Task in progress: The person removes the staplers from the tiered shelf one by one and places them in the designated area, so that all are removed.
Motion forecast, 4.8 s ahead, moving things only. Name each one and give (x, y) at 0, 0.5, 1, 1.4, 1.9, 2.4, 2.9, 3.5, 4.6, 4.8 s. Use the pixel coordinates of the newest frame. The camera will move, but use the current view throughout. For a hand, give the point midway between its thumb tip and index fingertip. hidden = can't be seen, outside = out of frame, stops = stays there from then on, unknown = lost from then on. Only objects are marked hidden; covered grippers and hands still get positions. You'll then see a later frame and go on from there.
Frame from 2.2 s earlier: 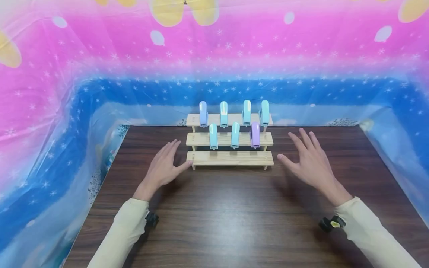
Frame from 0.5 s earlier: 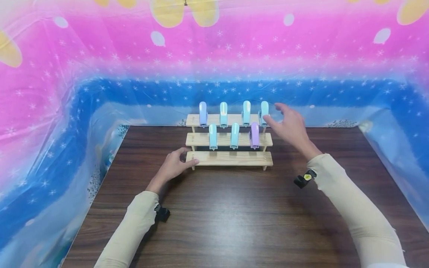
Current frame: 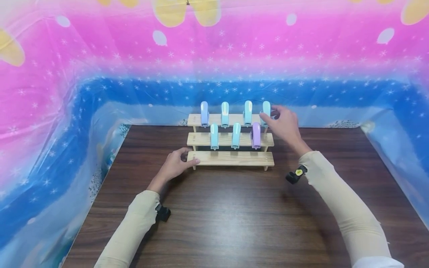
light teal stapler: (266, 112) (266, 112) (267, 111) (271, 108) (280, 109) (290, 114) (290, 127) (289, 135) (286, 142) (286, 142)
right hand: (258, 111) (256, 115) (258, 114) (263, 110) (271, 110) (281, 114) (282, 126) (282, 133) (280, 140) (280, 140)

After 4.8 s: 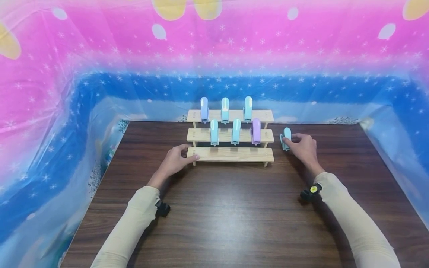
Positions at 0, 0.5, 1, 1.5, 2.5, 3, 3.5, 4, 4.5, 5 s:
light teal stapler: (248, 108) (248, 108) (248, 108) (248, 108) (248, 108) (248, 108) (249, 106) (253, 101) (267, 103) (284, 105)
right hand: (280, 137) (282, 135) (285, 127) (273, 111) (242, 110) (241, 112) (241, 110) (246, 105) (259, 106) (275, 108)

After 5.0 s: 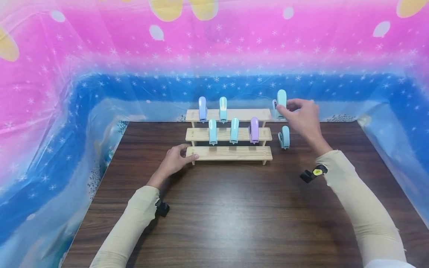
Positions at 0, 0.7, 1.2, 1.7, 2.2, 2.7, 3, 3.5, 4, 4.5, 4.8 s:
light teal stapler: (281, 103) (299, 114) (300, 124) (298, 133) (296, 136) (295, 137) (295, 137) (292, 135) stops
right hand: (273, 107) (291, 117) (294, 125) (292, 133) (290, 136) (290, 137) (292, 136) (293, 119) (272, 110) (250, 104) (239, 104)

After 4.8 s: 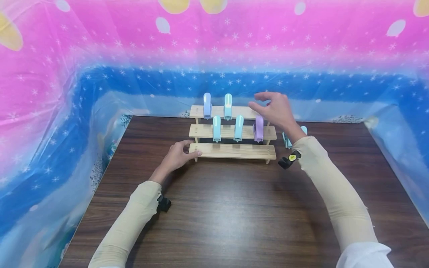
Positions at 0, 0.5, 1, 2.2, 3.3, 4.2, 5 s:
light teal stapler: (228, 105) (228, 105) (228, 105) (229, 102) (254, 94) (282, 95) (304, 105)
right hand: (245, 102) (231, 102) (224, 106) (224, 107) (247, 100) (274, 99) (295, 107)

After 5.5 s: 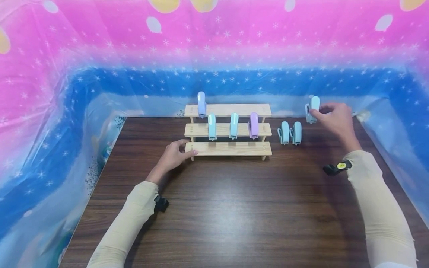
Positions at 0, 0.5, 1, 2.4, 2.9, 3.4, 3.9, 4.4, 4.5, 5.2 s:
light teal stapler: (313, 109) (312, 121) (309, 128) (308, 132) stops
right hand: (304, 111) (305, 121) (303, 128) (303, 131) (302, 120) (287, 111) (267, 105) (243, 99) (239, 99) (209, 101)

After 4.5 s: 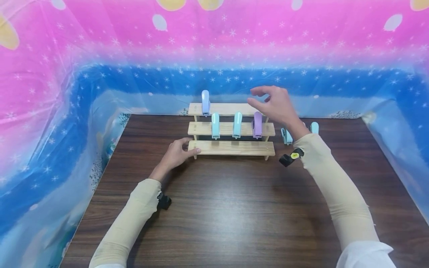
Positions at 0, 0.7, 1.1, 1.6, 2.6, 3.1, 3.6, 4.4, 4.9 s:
periwinkle blue stapler: (206, 102) (206, 102) (206, 102) (205, 102) (209, 93) (219, 89) (232, 87) (260, 84) (280, 87)
right hand: (243, 98) (213, 100) (205, 103) (200, 107) (205, 100) (214, 97) (226, 94) (254, 90) (272, 91)

